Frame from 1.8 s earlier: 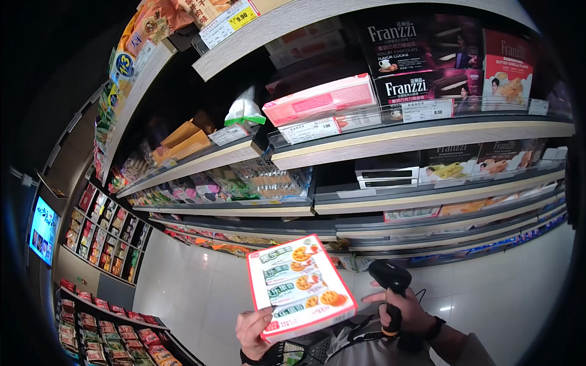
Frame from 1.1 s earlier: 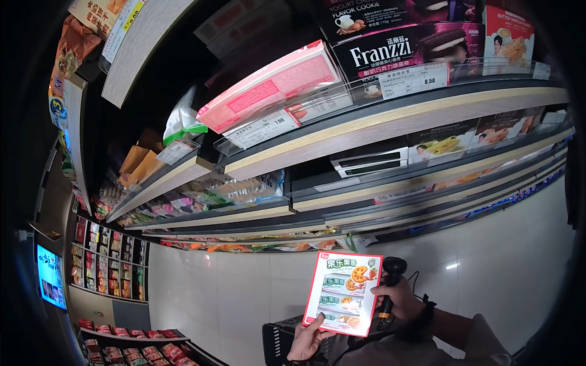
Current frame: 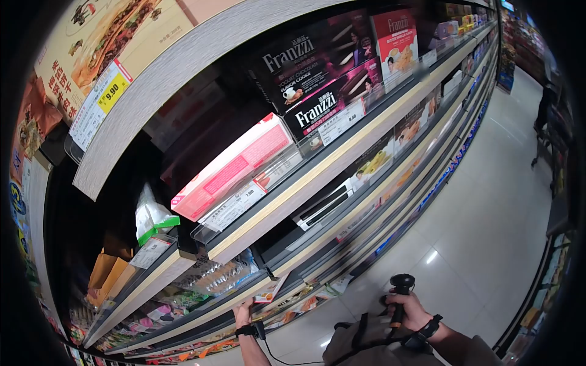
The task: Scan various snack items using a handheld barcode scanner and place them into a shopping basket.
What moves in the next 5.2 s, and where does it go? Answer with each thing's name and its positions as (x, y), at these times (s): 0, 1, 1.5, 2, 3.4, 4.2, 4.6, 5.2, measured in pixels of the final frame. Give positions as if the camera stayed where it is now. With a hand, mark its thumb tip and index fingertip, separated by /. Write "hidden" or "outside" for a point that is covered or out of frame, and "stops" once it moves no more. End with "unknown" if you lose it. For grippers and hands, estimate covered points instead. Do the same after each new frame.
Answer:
red and white fruit cookie box: (271, 289) (287, 305) (320, 278) stops
black handheld barcode scanner: (402, 284) (409, 270) (359, 334) (346, 356) outside outside outside outside
left hand: (252, 297)/(244, 290) (283, 312)/(265, 308) outside outside outside outside outside unknown
right hand: (390, 297)/(393, 288) (402, 283)/(401, 278) (370, 349)/(365, 343) outside/(351, 362) outside outside outside outside

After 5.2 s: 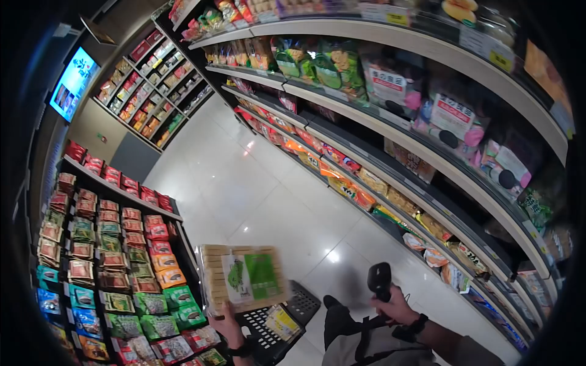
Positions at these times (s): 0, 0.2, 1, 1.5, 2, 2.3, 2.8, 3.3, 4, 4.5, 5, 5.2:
black handheld barcode scanner: (379, 277) (407, 257) (497, 255) (502, 259) (447, 336) (449, 342) (450, 340) (458, 339) (488, 311) (498, 315) (503, 312) (497, 310)
green-label rice cracker pack: (244, 277) (339, 294) (464, 245) (441, 279) (405, 229) (415, 216) (435, 216) (442, 210) (509, 231) (518, 230) (497, 218) (510, 230)
left hand: (225, 301)/(220, 299) (282, 305)/(284, 293) (381, 252)/(388, 236) (353, 299)/(364, 283) (328, 271)/(329, 233) (322, 262)/(324, 219) (334, 259)/(335, 213) (338, 253)/(341, 209) (448, 231)/(456, 217) (486, 201)/(488, 194) (456, 184)/(454, 175) (474, 199)/(466, 194)
right hand: (370, 298)/(374, 288) (403, 279)/(395, 270) (474, 272)/(484, 255) (479, 281)/(487, 264) (442, 364)/(441, 344) outside/(438, 353) outside/(442, 348) outside/(452, 349) (471, 338)/(476, 321) (484, 334)/(489, 319) (493, 325)/(493, 318) (486, 323)/(485, 317)

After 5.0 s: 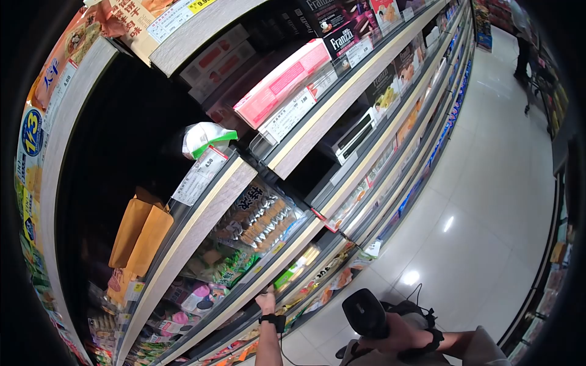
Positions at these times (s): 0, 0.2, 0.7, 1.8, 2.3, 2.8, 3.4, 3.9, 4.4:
black handheld barcode scanner: (365, 313) (365, 313) (347, 338) outside outside outside (329, 347) (342, 322) outside
green-label rice cracker pack: (295, 269) (309, 254) (319, 270) stops
left hand: (272, 283)/(265, 281) (287, 269)/(283, 274) outside outside outside outside outside outside outside
right hand: (361, 341)/(363, 329) (360, 342)/(363, 331) (355, 361)/(351, 350) outside outside outside (331, 357)/(331, 353) (332, 343)/(331, 330) outside

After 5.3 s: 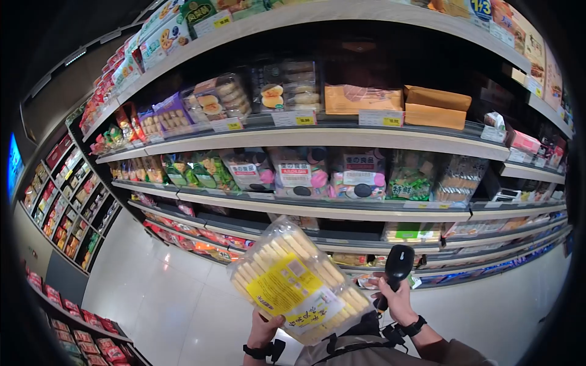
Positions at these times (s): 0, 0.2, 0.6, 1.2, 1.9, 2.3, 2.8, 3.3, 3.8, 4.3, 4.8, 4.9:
black handheld barcode scanner: (398, 263) (394, 252) (376, 273) (404, 253) (353, 354) (353, 361) (358, 357) (351, 360) (372, 327) (405, 303) (412, 289) (413, 288)
yellow-label rice cracker pack: (295, 284) (302, 305) (314, 327) (237, 319) (217, 322) (204, 335) (214, 323) (211, 322) (315, 270) (348, 206) (340, 209) (343, 208)
left hand: (281, 315)/(278, 297) (282, 320)/(282, 303) (302, 333)/(304, 321) (291, 315)/(296, 300) (237, 322)/(229, 314) (225, 331)/(214, 322) (221, 327)/(211, 317) (218, 326)/(209, 316) (270, 286)/(276, 285) (302, 215)/(314, 216) (308, 222)/(293, 215) (312, 220)/(303, 215)
right hand: (379, 280)/(382, 271) (376, 275)/(378, 257) (362, 304)/(365, 291) (393, 277)/(394, 259) outside outside outside outside (365, 355)/(363, 339) (394, 324)/(398, 312) (402, 309)/(403, 297) (402, 308)/(405, 297)

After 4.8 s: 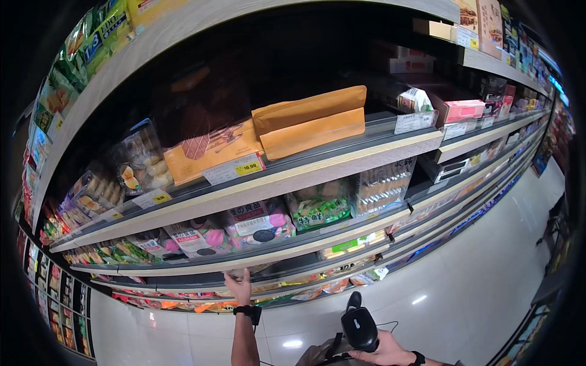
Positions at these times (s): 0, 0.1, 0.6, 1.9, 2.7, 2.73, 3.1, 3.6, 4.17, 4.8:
black handheld barcode scanner: (360, 328) (361, 327) (359, 336) outside outside outside outside (220, 362) outside outside
yellow-label rice cracker pack: (251, 271) (252, 272) (259, 283) (280, 266) stops
left hand: (243, 268)/(226, 265) (245, 265)/(235, 263) (261, 290)/(249, 288) outside outside outside outside outside outside outside
right hand: (353, 353)/(352, 339) (354, 351)/(354, 337) (350, 358)/(356, 349) outside outside outside outside outside outside outside

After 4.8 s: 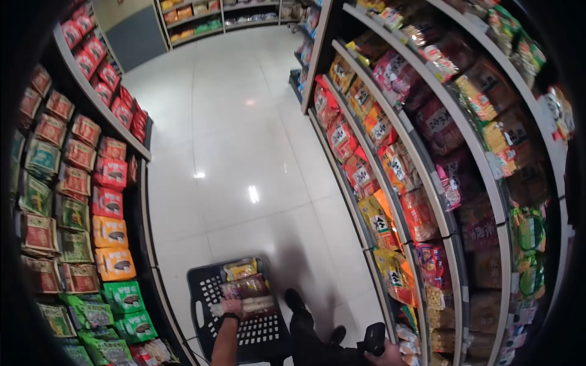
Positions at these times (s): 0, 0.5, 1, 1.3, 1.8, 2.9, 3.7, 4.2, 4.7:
black handheld barcode scanner: (375, 338) (392, 348) (478, 341) (484, 352) (484, 363) hidden outside outside outside
orange-label puffed grain bar pack: (244, 307) (230, 323) (454, 284) (473, 344) (464, 344) (479, 272) (470, 269) (473, 269) (451, 272)
left hand: (242, 306)/(236, 297) outside/(190, 344) (438, 321)/(433, 298) (483, 359)/(496, 340) (452, 354)/(448, 341) (460, 320)/(447, 316) (448, 318)/(442, 307) (453, 320)/(444, 310) (454, 284)/(450, 274)
right hand: (368, 350)/(373, 340) (387, 364)/(393, 349) (469, 348)/(466, 344) (480, 360)/(478, 349) outside/(483, 355) unknown

